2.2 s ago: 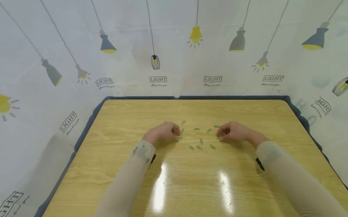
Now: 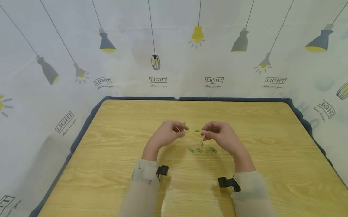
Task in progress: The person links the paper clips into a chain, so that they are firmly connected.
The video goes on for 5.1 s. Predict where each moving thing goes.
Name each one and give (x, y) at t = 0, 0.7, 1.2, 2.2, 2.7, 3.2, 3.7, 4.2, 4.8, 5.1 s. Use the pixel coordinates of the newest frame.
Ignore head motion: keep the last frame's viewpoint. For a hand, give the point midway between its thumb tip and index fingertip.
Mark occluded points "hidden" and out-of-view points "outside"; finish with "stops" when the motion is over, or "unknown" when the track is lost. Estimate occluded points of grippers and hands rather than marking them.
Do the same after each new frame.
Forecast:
green paper clip: (186, 131) (189, 132) (189, 131) (194, 134) (195, 135) (194, 135) (194, 134) hidden hidden hidden
left hand: (187, 130) (191, 131) (188, 128) (192, 131) stops
right hand: (202, 130) (203, 130) (199, 131) (201, 129) (197, 131) (197, 131) (199, 129) (197, 129) (200, 127) (211, 119)

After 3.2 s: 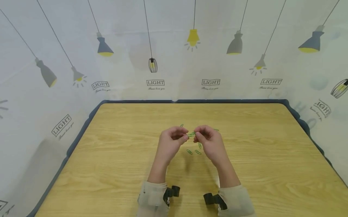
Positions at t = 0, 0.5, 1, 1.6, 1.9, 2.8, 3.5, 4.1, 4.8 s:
green paper clip: (217, 130) (217, 130) (217, 130) (217, 130) (217, 130) (214, 130) (215, 131) (212, 117) (208, 131)
right hand: (194, 132) (195, 130) (194, 129) (196, 128) (208, 120) (213, 129) (215, 130) (212, 117) (209, 128)

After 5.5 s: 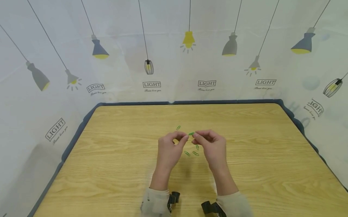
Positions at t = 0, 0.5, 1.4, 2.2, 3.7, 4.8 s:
right hand: (194, 133) (192, 133) (196, 132) (193, 127) (206, 129) (206, 150)

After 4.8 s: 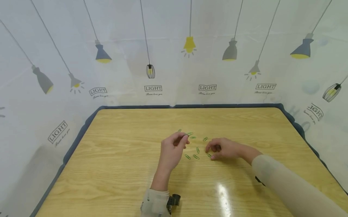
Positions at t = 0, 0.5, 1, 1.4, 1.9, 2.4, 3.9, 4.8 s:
green paper clip: (209, 156) (209, 158) (213, 130) (202, 120) (190, 129) (191, 129) (194, 128) (186, 128)
left hand: (188, 135) (186, 133) (186, 130) (189, 133) (189, 133) (188, 132) (194, 129) (185, 127)
right hand: (206, 153) (209, 154) (212, 130) (202, 119) (191, 127) (192, 128) (196, 127) (200, 126)

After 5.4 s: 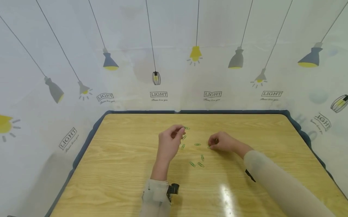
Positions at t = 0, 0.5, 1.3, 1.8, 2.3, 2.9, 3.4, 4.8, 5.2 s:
green paper clip: (186, 128) (190, 136) (188, 139) (188, 139) (187, 139) (189, 139) hidden hidden hidden
green paper clip: (209, 146) (209, 137) (190, 139) stops
left hand: (185, 127) (188, 136) (188, 138) (187, 138) (185, 137) (188, 138) (192, 139) (190, 137) (189, 137)
right hand: (208, 144) (207, 137) (190, 137) (191, 137) (193, 137) (195, 136) (192, 136) (193, 134) (197, 131)

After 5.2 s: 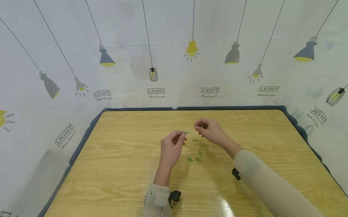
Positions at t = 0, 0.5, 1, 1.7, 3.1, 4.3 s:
green paper clip: (187, 133) (187, 134) (189, 137) (192, 141) stops
left hand: (186, 132) (186, 133) (188, 136) (190, 139) stops
right hand: (194, 127) (195, 138) (196, 139) (197, 133) (195, 137) (198, 137)

